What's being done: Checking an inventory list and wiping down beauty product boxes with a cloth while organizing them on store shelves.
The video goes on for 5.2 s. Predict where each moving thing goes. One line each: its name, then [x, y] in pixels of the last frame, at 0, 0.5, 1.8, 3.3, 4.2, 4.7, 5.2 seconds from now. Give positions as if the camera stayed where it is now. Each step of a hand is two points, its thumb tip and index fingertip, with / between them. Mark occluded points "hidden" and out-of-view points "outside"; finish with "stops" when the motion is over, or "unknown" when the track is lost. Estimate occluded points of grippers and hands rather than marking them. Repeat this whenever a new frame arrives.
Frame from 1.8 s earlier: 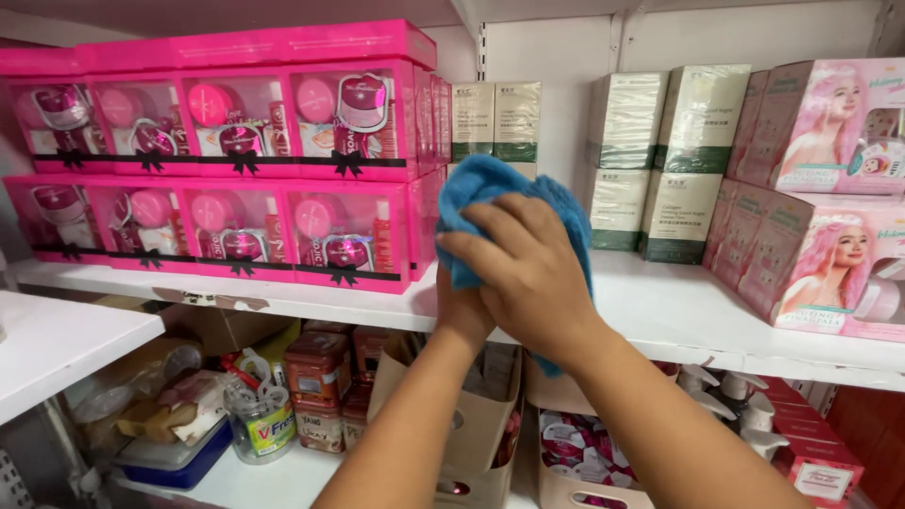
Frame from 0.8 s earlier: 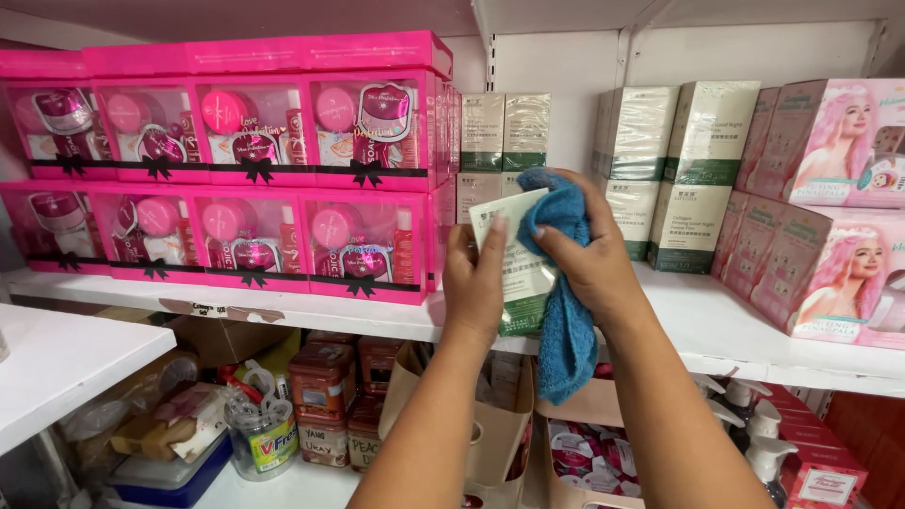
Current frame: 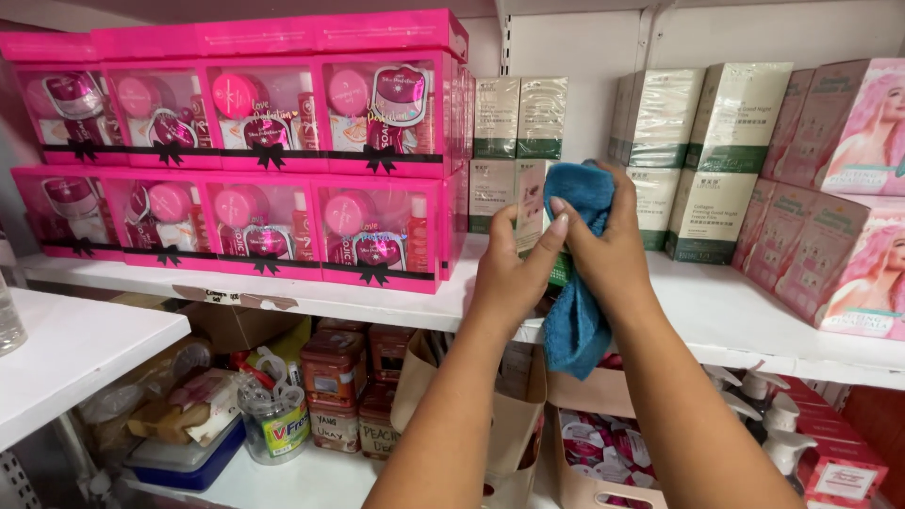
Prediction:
blue cloth: [577, 269] [627, 273] [589, 279] [714, 295] [719, 241] stops
cream and green collagen box: [539, 223] [570, 238] [503, 228] [523, 217] [562, 202] [553, 205] [544, 205]
left hand: [556, 223]/[520, 209] [546, 225]/[554, 214] [507, 218]/[514, 205] [551, 219]/[497, 194] [563, 266]/[517, 209] [565, 268]/[526, 209] [565, 266]/[533, 213]
right hand: [555, 209]/[586, 165] [612, 194]/[621, 178] [556, 243]/[588, 218] [636, 224]/[657, 190] [572, 191]/[590, 161] [559, 201]/[586, 184] [560, 202]/[572, 211]

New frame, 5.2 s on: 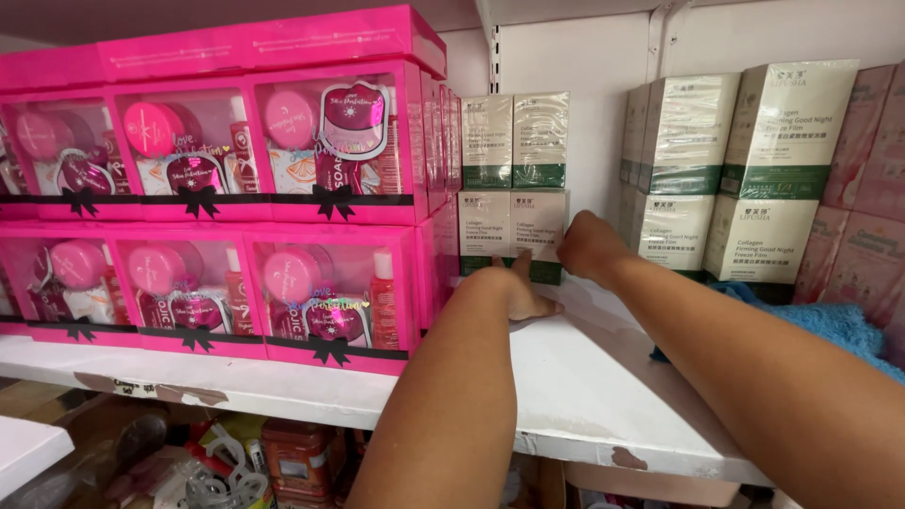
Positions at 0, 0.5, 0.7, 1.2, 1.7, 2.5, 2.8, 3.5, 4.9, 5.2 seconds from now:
blue cloth: [806, 328] [806, 328] [806, 328] [805, 408] outside outside hidden hidden hidden [783, 420]
cream and green collagen box: [537, 238] [541, 236] [539, 230] [523, 212] stops
cream and green collagen box: [789, 131] [789, 131] [789, 131] [789, 131] [817, 87] [788, 102] [728, 113] [597, 369] [554, 293] [604, 311]
left hand: [564, 315]/[525, 250] [564, 312]/[530, 251] [558, 311]/[532, 251] [600, 298]/[589, 220] [707, 164]/[701, 144] [756, 149]/[676, 151] [693, 160]/[634, 159] [598, 323]/[539, 244] [538, 262]/[503, 222] [554, 268]/[522, 233]
right hand: [555, 236]/[570, 246] [544, 272]/[552, 263] [550, 264]/[579, 227] [675, 335]/[650, 290] [834, 167]/[888, 107] [850, 157]/[894, 113] [745, 193]/[796, 112] [588, 278]/[574, 212] [582, 224]/[604, 167] [590, 219]/[603, 179]

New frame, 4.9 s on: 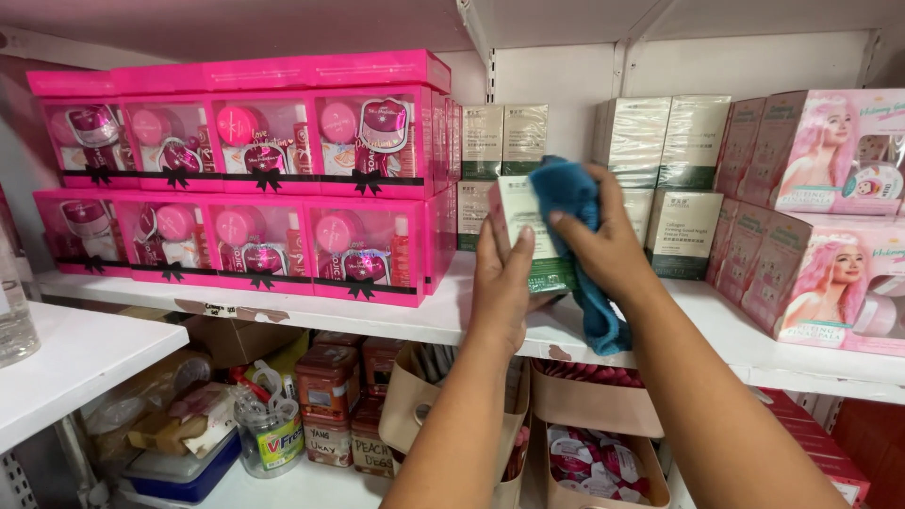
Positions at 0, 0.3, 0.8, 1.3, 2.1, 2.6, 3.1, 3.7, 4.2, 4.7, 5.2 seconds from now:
blue cloth: [580, 247] [602, 256] [593, 272] [555, 279] [566, 286] [596, 279] [621, 290] [629, 284] stops
cream and green collagen box: [533, 238] [561, 248] [533, 250] [492, 252] [517, 273] [537, 226] [562, 236] [519, 224] [493, 222] [473, 222] [472, 221]
left hand: [530, 233]/[507, 207] [541, 238]/[521, 216] [512, 239]/[504, 220] [490, 246]/[518, 243] [500, 218]/[535, 226] [576, 250]/[491, 199] [606, 267]/[522, 183] [548, 245]/[474, 206] [524, 267]/[467, 222] [495, 262]/[476, 236] [487, 243]/[476, 236]
right hand: [562, 208]/[579, 168] [569, 205]/[580, 177] [570, 209]/[566, 188] [538, 288]/[516, 259] [545, 260]/[519, 214] [581, 207]/[564, 202] [604, 187]/[593, 191] [553, 191]/[577, 201] [500, 216]/[514, 214] [484, 244]/[496, 246] [473, 242]/[488, 240]

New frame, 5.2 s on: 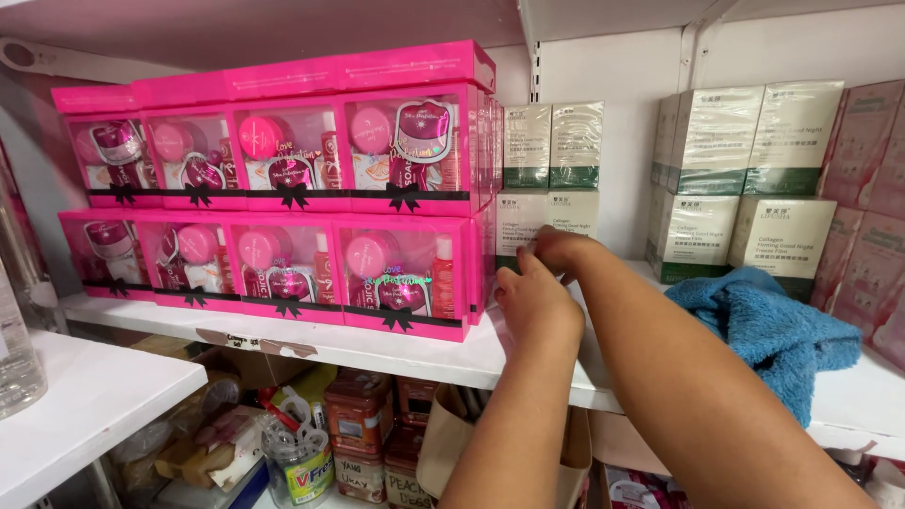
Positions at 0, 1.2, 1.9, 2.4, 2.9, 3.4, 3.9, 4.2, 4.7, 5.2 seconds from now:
blue cloth: [764, 332] [763, 369] [879, 343] [882, 332] [847, 357] [778, 302] [616, 282] [578, 322] [571, 330] [579, 328]
cream and green collagen box: [522, 233] [507, 215] stops
cream and green collagen box: [781, 246] [781, 246] [781, 246] [761, 201] [667, 240] [599, 268] [563, 264] [541, 276] [524, 241] [524, 248]
left hand: [544, 261]/[529, 251] [560, 292]/[528, 241] [729, 236]/[743, 165] [729, 211]/[730, 187] [689, 222]/[649, 166] [595, 286]/[567, 235] [564, 283]/[545, 227] [556, 271]/[532, 220] [516, 240]/[478, 211] [520, 246]/[484, 223]
right hand: [520, 254]/[535, 252] [658, 315]/[666, 262] [782, 251]/[818, 214] [793, 248]/[824, 206] [750, 267]/[776, 214] [703, 208]/[729, 164] [622, 194]/[607, 191] [559, 238]/[567, 202] [542, 283]/[547, 248] [550, 272]/[562, 188]

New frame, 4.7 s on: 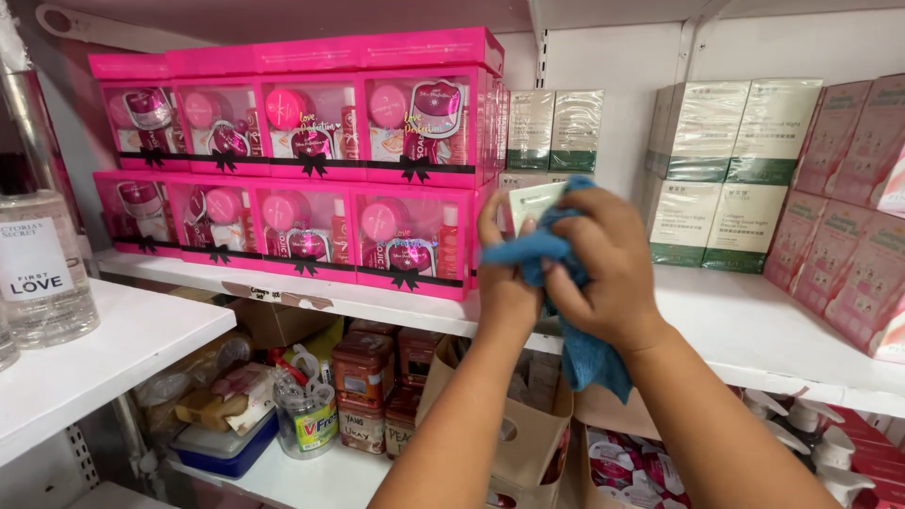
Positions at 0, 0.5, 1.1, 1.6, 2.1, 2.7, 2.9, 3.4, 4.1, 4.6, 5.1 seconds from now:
blue cloth: [577, 290] [583, 294] [598, 282] [585, 292] [603, 286] [633, 307] [614, 312] [763, 337] [798, 281] stops
cream and green collagen box: [534, 223] [535, 231] [561, 223] [559, 223] [561, 250] [561, 252] [580, 256] [566, 248] [610, 215] [582, 221] [588, 219]
left hand: [528, 222]/[494, 194] [531, 228]/[499, 206] [568, 235]/[514, 184] [545, 229]/[544, 211] [566, 239]/[563, 206] [568, 247]/[530, 207] [597, 251]/[537, 203] [564, 243]/[513, 210] [577, 251]/[544, 218] [573, 262]/[558, 252] [574, 262]/[556, 240]
right hand: [551, 259]/[558, 227] [558, 251]/[573, 175] [613, 219]/[628, 181] [593, 234]/[603, 205] [594, 217]/[598, 184] [618, 224]/[593, 238] [619, 230]/[596, 231] [720, 271]/[695, 244] [619, 227]/[620, 220] [596, 255]/[590, 252] [596, 229]/[595, 235]

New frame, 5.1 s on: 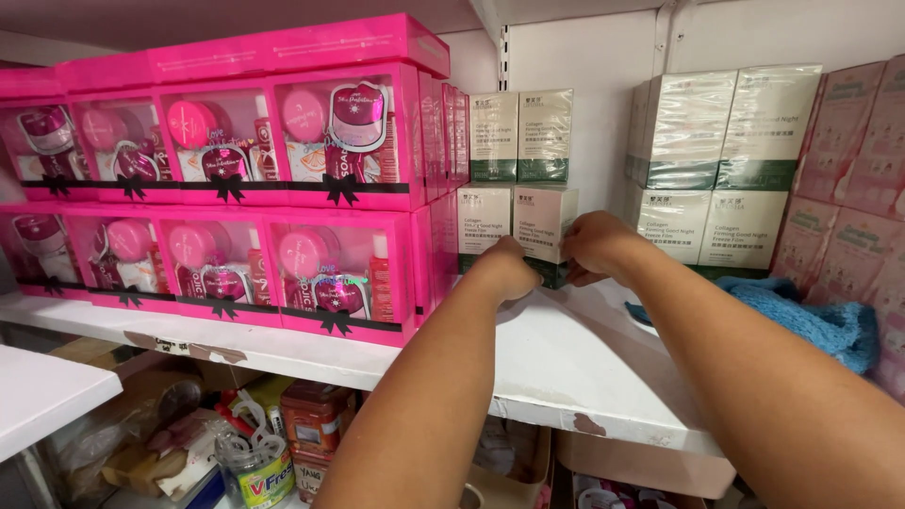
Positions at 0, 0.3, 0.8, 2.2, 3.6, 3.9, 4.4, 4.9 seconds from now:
left hand: [537, 283]/[519, 257] [534, 289]/[536, 245] [541, 303]/[544, 242] [510, 278]/[482, 241] [526, 237]/[529, 184] [533, 243]/[526, 181] [531, 251]/[523, 178] [530, 241]/[513, 170]
right hand: [558, 245]/[559, 252] [558, 276]/[556, 252] [588, 284]/[569, 223] [566, 257]/[587, 218] [561, 171]/[557, 195] [558, 173]/[554, 196] [553, 160]/[572, 164] [551, 163]/[586, 160]

